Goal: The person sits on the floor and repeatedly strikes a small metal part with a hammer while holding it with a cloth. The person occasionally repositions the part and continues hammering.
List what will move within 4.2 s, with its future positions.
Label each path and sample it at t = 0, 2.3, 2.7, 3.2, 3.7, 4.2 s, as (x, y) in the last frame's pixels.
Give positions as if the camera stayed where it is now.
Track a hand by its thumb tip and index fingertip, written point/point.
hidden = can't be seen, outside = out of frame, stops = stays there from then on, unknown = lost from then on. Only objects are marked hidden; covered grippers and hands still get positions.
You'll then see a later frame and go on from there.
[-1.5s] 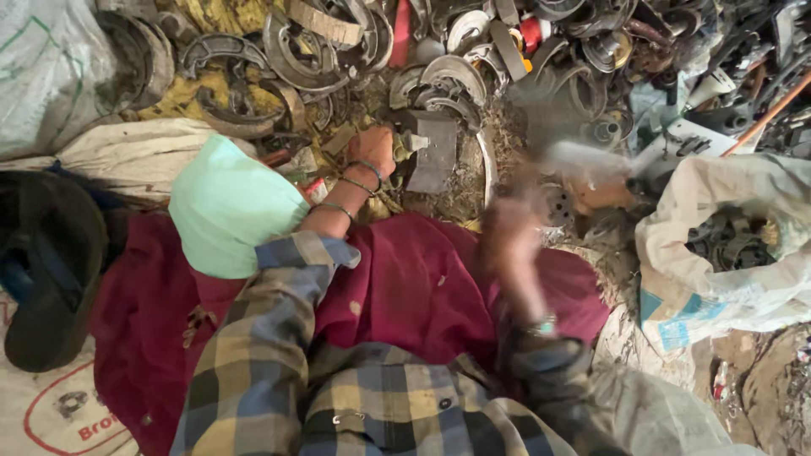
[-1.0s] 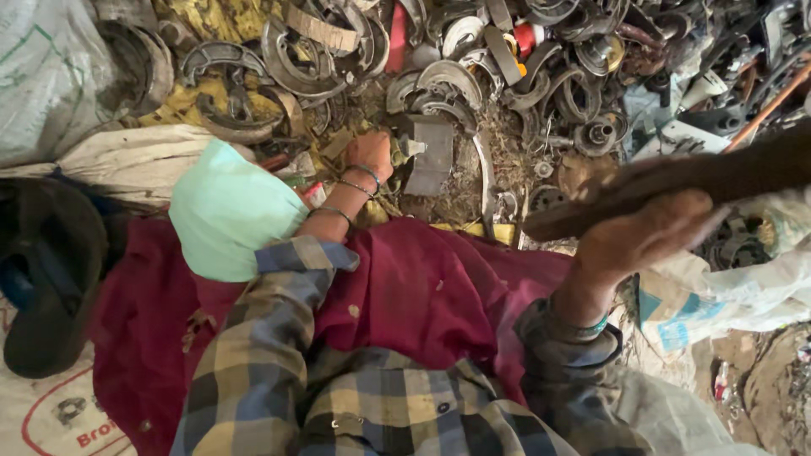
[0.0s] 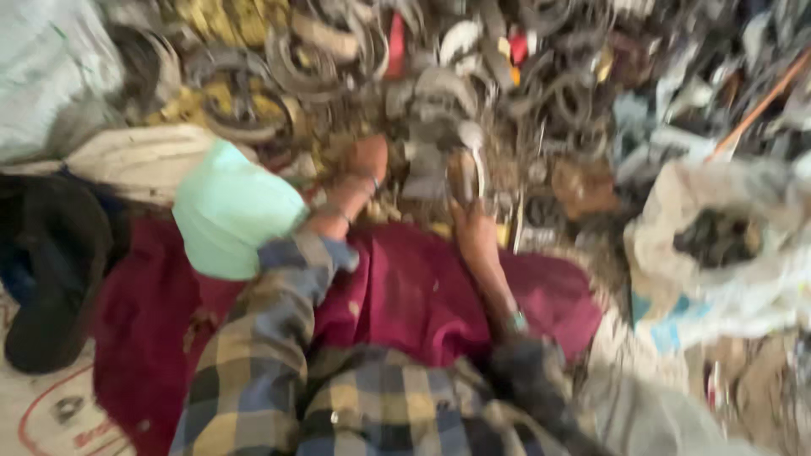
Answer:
hammer with wooden handle: (464, 165) (688, 112) (460, 156) (696, 194) (477, 202) (492, 207)
small metal part wrapped in cloth: (398, 152) (400, 155) (395, 143) (403, 147) (394, 147) (386, 118)
left hand: (382, 155)/(384, 153) (376, 158)/(379, 154) (379, 154)/(379, 151) (377, 157)/(378, 153) (369, 158)/(369, 153) (363, 129)/(357, 120)
right hand: (461, 210)/(466, 200) (630, 168)/(618, 151) (457, 200)/(466, 197) (559, 160)/(573, 151) (481, 221)/(472, 240) (432, 183)/(466, 146)

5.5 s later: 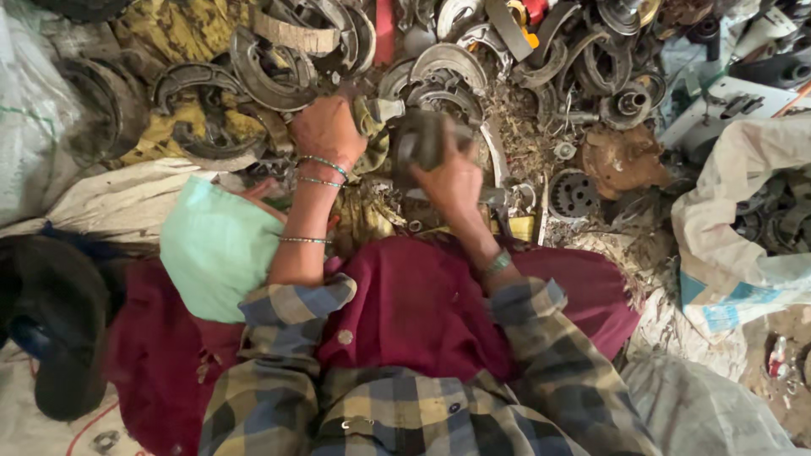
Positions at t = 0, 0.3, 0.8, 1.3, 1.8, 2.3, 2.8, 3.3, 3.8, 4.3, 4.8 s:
hammer with wooden handle: (498, 213) (498, 213) (498, 213) (488, 223) (486, 223) (481, 216) (572, 162) (621, 141) (520, 155) (456, 159) (726, 172)
small metal part wrapped in cloth: (376, 115) (379, 113) (381, 120) (405, 144) (405, 141) (403, 142) (406, 143) (403, 146) (405, 152) (392, 136) (400, 148)
left hand: (365, 125)/(347, 121) (364, 133)/(348, 123) (364, 140)/(351, 131) (381, 159)/(381, 143) (377, 151)/(376, 141) (376, 156)/(376, 140) (376, 154)/(376, 140) (374, 150)/(375, 143) (373, 144)/(372, 140) (373, 144)/(373, 142) (371, 155)/(371, 148)
right hand: (412, 169)/(452, 119) (423, 145)/(468, 91) (410, 162)/(459, 109) (474, 224)/(507, 188) (486, 234)/(472, 245) (470, 242)/(469, 243) (511, 214)/(530, 191) (577, 201)/(596, 173) (502, 195)/(514, 190) (469, 182)/(489, 176) (496, 195)/(507, 177)

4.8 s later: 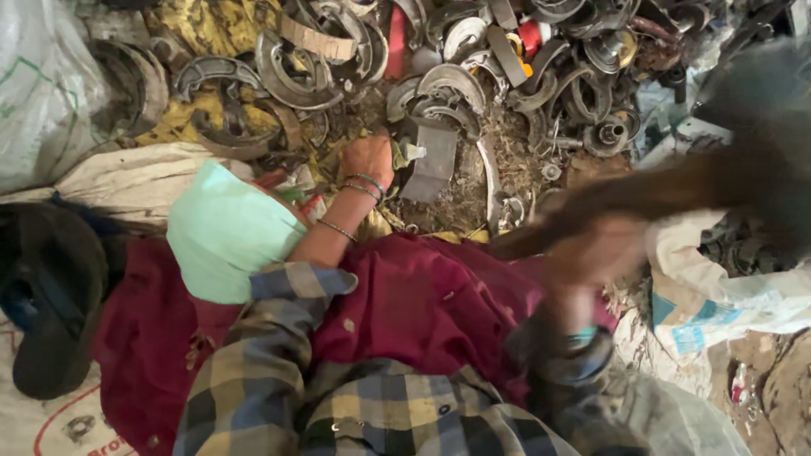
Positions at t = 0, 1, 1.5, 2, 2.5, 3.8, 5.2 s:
hammer with wooden handle: (697, 177) (521, 152) (466, 166) (701, 206) (690, 177) (473, 189) (521, 245)
left hand: (378, 158)/(378, 151) (379, 155)/(379, 148) (379, 152)/(380, 153) (381, 159)/(381, 152) (381, 148)/(379, 150) (376, 160)/(373, 153) (414, 168)/(378, 150)
right hand: (504, 188)/(512, 175) (515, 187)/(523, 183) (477, 194)/(481, 196) (579, 182)/(586, 165) (668, 200)/(643, 181) (471, 217)/(474, 224) (515, 221)/(533, 210)

